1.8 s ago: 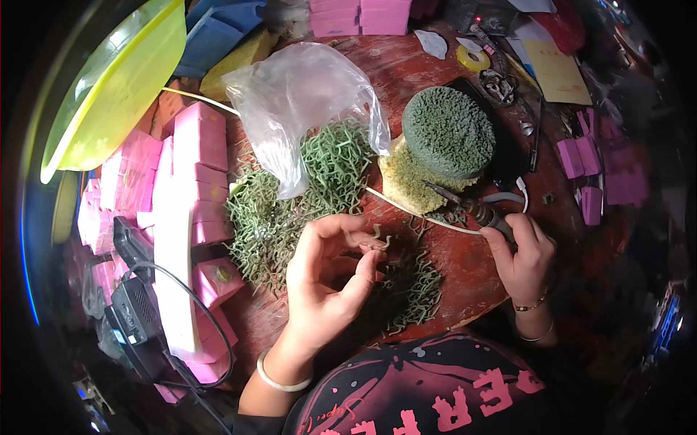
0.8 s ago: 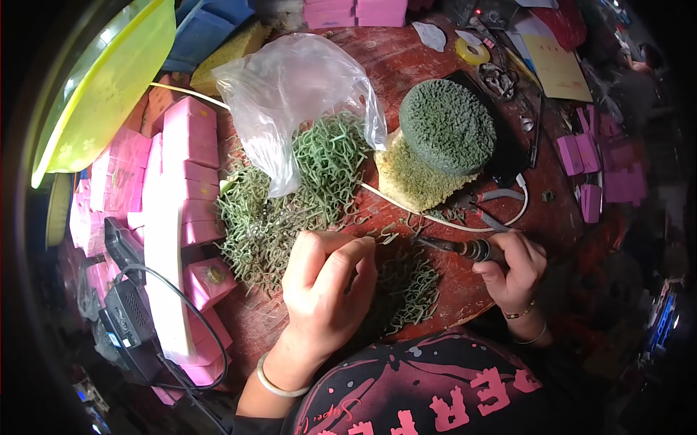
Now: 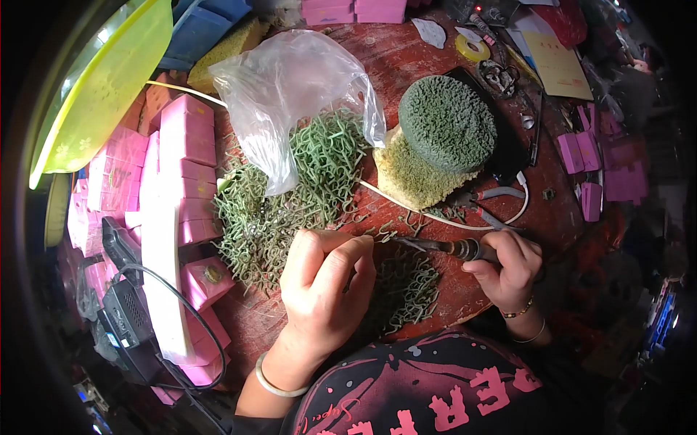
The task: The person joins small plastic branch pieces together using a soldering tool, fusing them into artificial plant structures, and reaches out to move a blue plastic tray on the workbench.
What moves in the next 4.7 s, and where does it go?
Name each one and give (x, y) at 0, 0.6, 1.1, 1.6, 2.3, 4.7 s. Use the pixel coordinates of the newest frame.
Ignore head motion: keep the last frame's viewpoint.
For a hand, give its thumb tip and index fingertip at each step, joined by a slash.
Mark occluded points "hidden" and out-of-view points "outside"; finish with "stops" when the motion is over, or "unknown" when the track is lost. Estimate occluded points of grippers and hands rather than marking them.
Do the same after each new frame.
soldering iron: (462, 249) (476, 216) (477, 217) (474, 216) (474, 217) (459, 241)
small green plastic branch: hidden hidden hidden (349, 213) (359, 218) (373, 221)
left hand: (356, 253)/(363, 242) (387, 281)/(389, 274) (311, 223)/(303, 215) (332, 235)/(329, 219) (341, 234)/(338, 216) (356, 239)/(354, 223)
right hand: (453, 266)/(486, 246) (476, 233)/(504, 226) (473, 237)/(502, 227) (471, 233)/(500, 225) (470, 238)/(500, 227) (452, 260)/(479, 237)

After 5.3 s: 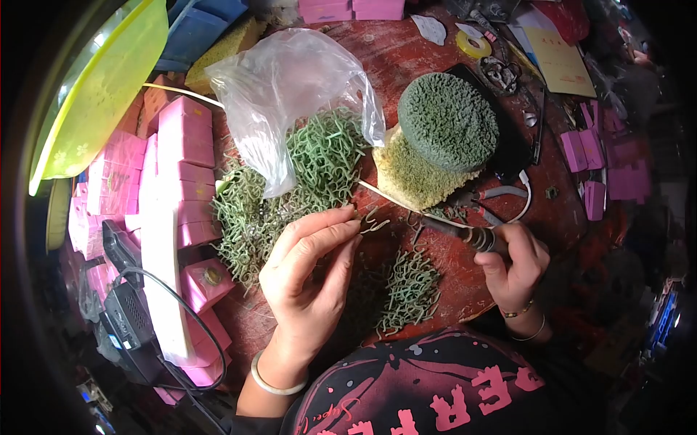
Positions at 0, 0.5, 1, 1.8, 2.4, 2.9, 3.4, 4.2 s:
soldering iron: (477, 237) (473, 211) (466, 232) (477, 209) (478, 218) (465, 211) (465, 210) (453, 253)
small green plastic branch: (372, 222) (369, 225) (371, 228) (345, 223) (348, 225) (348, 225) (346, 239) (359, 232)
left hand: (354, 241)/(352, 225) (350, 242)/(353, 232) (354, 245)/(354, 231) (314, 224)/(341, 234) (312, 221)/(338, 242) (315, 223)/(339, 246) (312, 218)/(323, 254) (333, 228)/(351, 256)
right hand: (460, 257)/(491, 237) (476, 225)/(500, 224) (455, 254)/(487, 237) (473, 225)/(501, 221) (469, 235)/(500, 227) (465, 231)/(493, 225) (464, 229)/(491, 221) (440, 274)/(475, 246)

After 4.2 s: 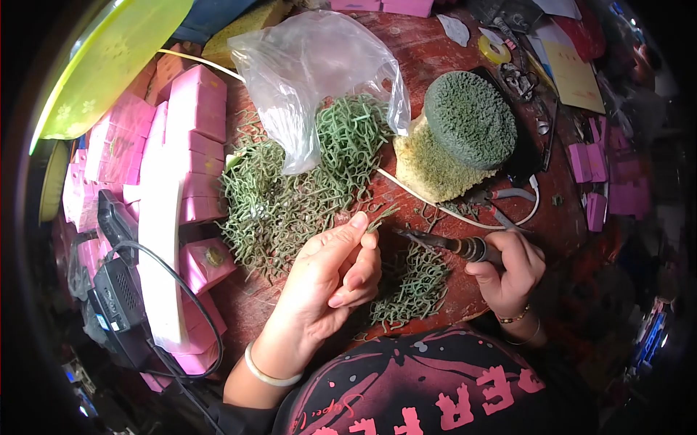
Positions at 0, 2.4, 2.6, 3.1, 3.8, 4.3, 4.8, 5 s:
soldering iron: (468, 248) (485, 212) (484, 212) (489, 213) (484, 211) (482, 212) (480, 234) (489, 213)
left hand: (352, 213)/(370, 243) (350, 213)/(370, 241) (364, 219)/(381, 255) (361, 228)/(343, 235) (380, 242)/(364, 231) (381, 237)/(363, 224) (378, 237)/(363, 222) (385, 239)/(372, 207)
right hand: (455, 268)/(488, 243) (483, 231)/(512, 227) (481, 229)/(510, 225) (483, 230)/(510, 225) (479, 229)/(509, 223) (478, 232)/(507, 224) (467, 254)/(497, 238) (478, 231)/(505, 227)

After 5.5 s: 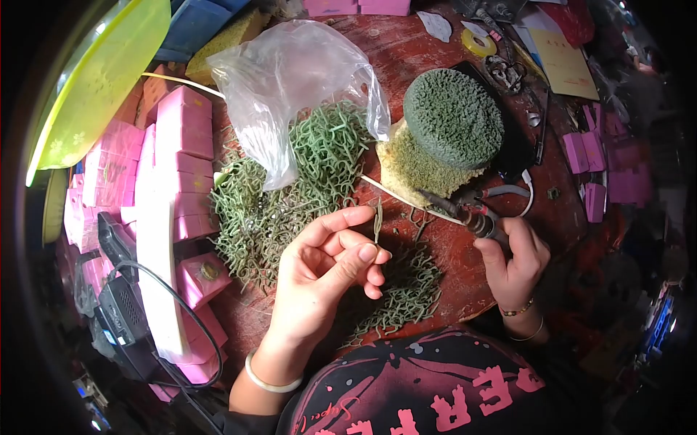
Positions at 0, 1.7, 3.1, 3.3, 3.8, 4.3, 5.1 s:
soldering iron: (479, 222) (461, 238) (481, 213) (482, 206) (481, 211) stops
small green plastic branch: hidden hidden (344, 212) (359, 214) stops
right hand: (466, 240)/(495, 229) (455, 258)/(484, 236) (475, 233)/(504, 225) (482, 224)/(508, 222) (476, 229)/(506, 225) stops

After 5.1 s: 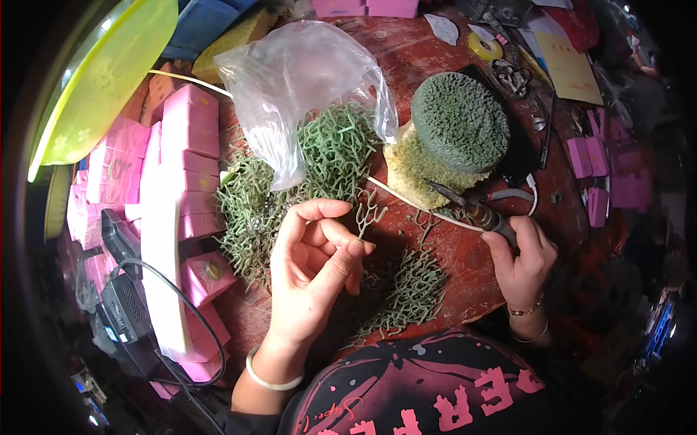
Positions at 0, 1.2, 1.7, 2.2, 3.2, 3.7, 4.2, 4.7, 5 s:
soldering iron: (484, 216) (463, 243) (465, 245) (492, 223) (490, 220) (488, 220) (489, 213) (488, 239) (481, 234)
right hand: (477, 233)/(507, 228) (453, 261)/(487, 243) (453, 261)/(487, 243) (480, 239)/(511, 231) (480, 239)/(508, 229) (477, 237)/(506, 228) (486, 231)/(513, 227) (474, 255)/(504, 240) (468, 254)/(499, 240)

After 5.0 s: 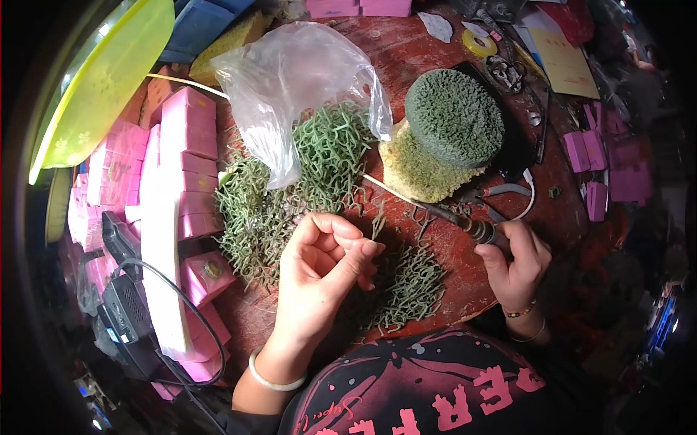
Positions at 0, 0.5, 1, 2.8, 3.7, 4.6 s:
soldering iron: (478, 229) (477, 244) (465, 249) (503, 224) hidden (474, 242)
left hand: (370, 244)/(351, 234) (364, 244)/(355, 218) (365, 244)/(356, 217) unknown
right hand: (465, 249)/(496, 235) (464, 261)/(495, 240) (453, 269)/(486, 245) (488, 241)/(517, 230) unknown

